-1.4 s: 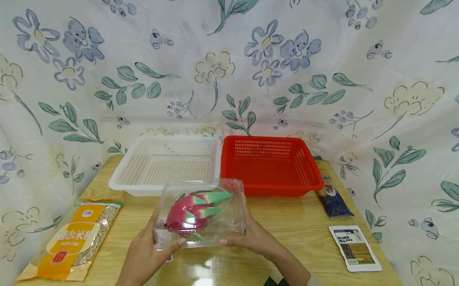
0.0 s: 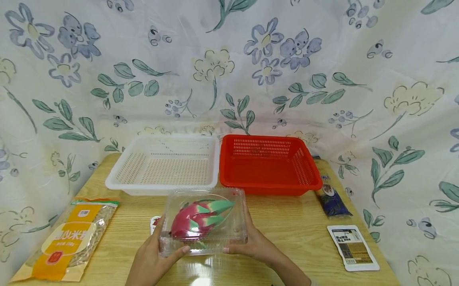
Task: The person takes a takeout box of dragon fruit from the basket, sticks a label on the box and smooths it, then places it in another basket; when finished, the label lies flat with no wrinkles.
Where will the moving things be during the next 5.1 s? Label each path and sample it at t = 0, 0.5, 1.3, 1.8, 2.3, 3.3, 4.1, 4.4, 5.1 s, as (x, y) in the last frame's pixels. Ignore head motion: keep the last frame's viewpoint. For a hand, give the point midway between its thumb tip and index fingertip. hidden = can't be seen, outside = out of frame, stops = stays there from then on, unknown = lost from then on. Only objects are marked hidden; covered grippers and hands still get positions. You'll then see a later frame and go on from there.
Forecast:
white label backing strip: (156, 230) (156, 230) (156, 230) (156, 230) (156, 230) (156, 230) (156, 230) (158, 240) (158, 240)
left hand: (170, 230) (173, 232) (177, 229) (178, 231) (177, 231) (180, 232) (148, 222) (150, 236) (151, 242)
right hand: (230, 220) (230, 222) (233, 220) (234, 222) (234, 223) (234, 223) (236, 226) stops

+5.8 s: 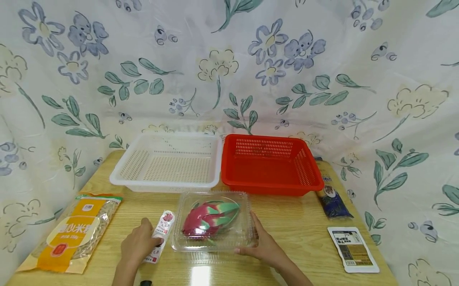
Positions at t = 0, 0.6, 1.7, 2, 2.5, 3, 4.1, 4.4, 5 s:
dragon fruit label sticker: (166, 222) (160, 220) (200, 219) (200, 217) (203, 220) (199, 230) (198, 234) (197, 235) (207, 221)
white label backing strip: (160, 236) (156, 234) (200, 234) (201, 234) (203, 236) (201, 241) stops
left hand: (151, 237) (153, 232) (198, 238) (197, 240) (200, 241) (199, 245) (197, 245) (199, 246) (195, 248)
right hand: (239, 228) (243, 222) (201, 228) (197, 228) (196, 230) (194, 237) (194, 239) (195, 237) (208, 228)

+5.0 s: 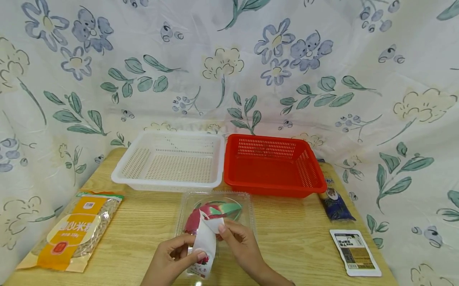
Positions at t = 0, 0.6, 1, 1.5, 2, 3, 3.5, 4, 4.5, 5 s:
dragon fruit label sticker: (212, 222) (229, 198) (219, 205) (218, 209) (219, 212) stops
white label backing strip: (204, 243) (180, 240) (159, 227) (165, 227) (163, 228) (160, 238) (165, 230) stops
left hand: (199, 249) (177, 239) (156, 221) (159, 220) (158, 223) (152, 231) (143, 226) (163, 219) (173, 217) (180, 217)
right hand: (211, 228) (224, 204) (217, 207) (214, 212) (213, 218) (212, 218) (215, 212) (215, 214) (224, 213) (239, 217)

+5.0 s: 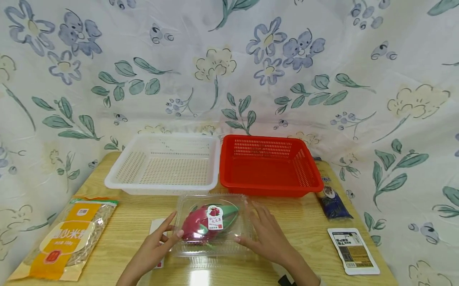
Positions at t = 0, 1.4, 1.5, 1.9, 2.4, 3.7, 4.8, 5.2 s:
left hand: (175, 221) (178, 229) (178, 229) (179, 229) (180, 229) (179, 232) stops
right hand: (235, 219) (238, 226) (237, 227) (236, 227) stops

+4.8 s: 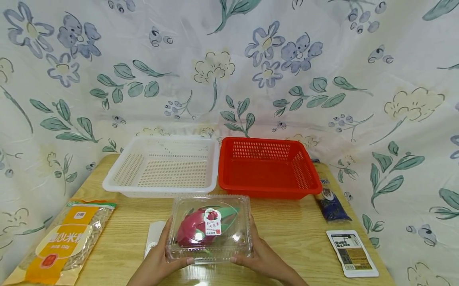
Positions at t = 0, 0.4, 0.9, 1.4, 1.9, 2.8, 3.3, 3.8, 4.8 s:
clear plastic box of dragon fruit: (209, 229) (209, 229) (208, 230) (208, 230) (208, 230) (211, 226) (213, 226) (216, 223) (221, 217)
dragon fruit label sticker: (212, 222) (212, 222) (211, 223) (211, 223) (211, 222) (214, 219) (216, 219) (219, 216) (225, 210)
left hand: (176, 235) (176, 236) (176, 236) (176, 236) (175, 235) (177, 233) (179, 233) (181, 229) (187, 223)
right hand: (236, 232) (235, 233) (235, 233) (235, 233) (235, 233) (239, 230) (241, 229) (242, 225) (246, 220)

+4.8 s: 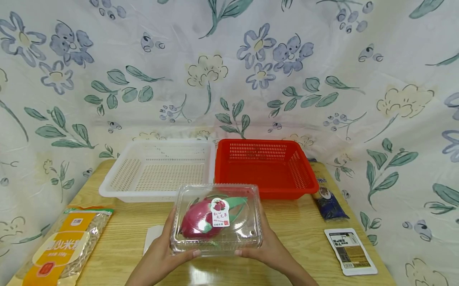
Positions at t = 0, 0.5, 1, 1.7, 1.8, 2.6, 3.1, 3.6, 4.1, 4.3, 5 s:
clear plastic box of dragon fruit: (217, 219) (218, 216) (219, 214) (222, 208) (222, 208) (223, 201) (225, 198) (225, 197) (226, 194) (227, 193) (230, 191)
dragon fruit label sticker: (220, 212) (222, 209) (223, 207) (225, 201) (225, 201) (226, 194) (229, 191) (229, 190) (230, 187) (230, 186) (233, 184)
left hand: (183, 225) (184, 222) (187, 219) (188, 213) (187, 213) (191, 205) (192, 202) (194, 200) (195, 197) (196, 196) (198, 194)
right hand: (242, 221) (244, 218) (244, 216) (245, 212) (245, 212) (247, 204) (249, 203) (249, 201) (250, 198) (250, 197) (252, 194)

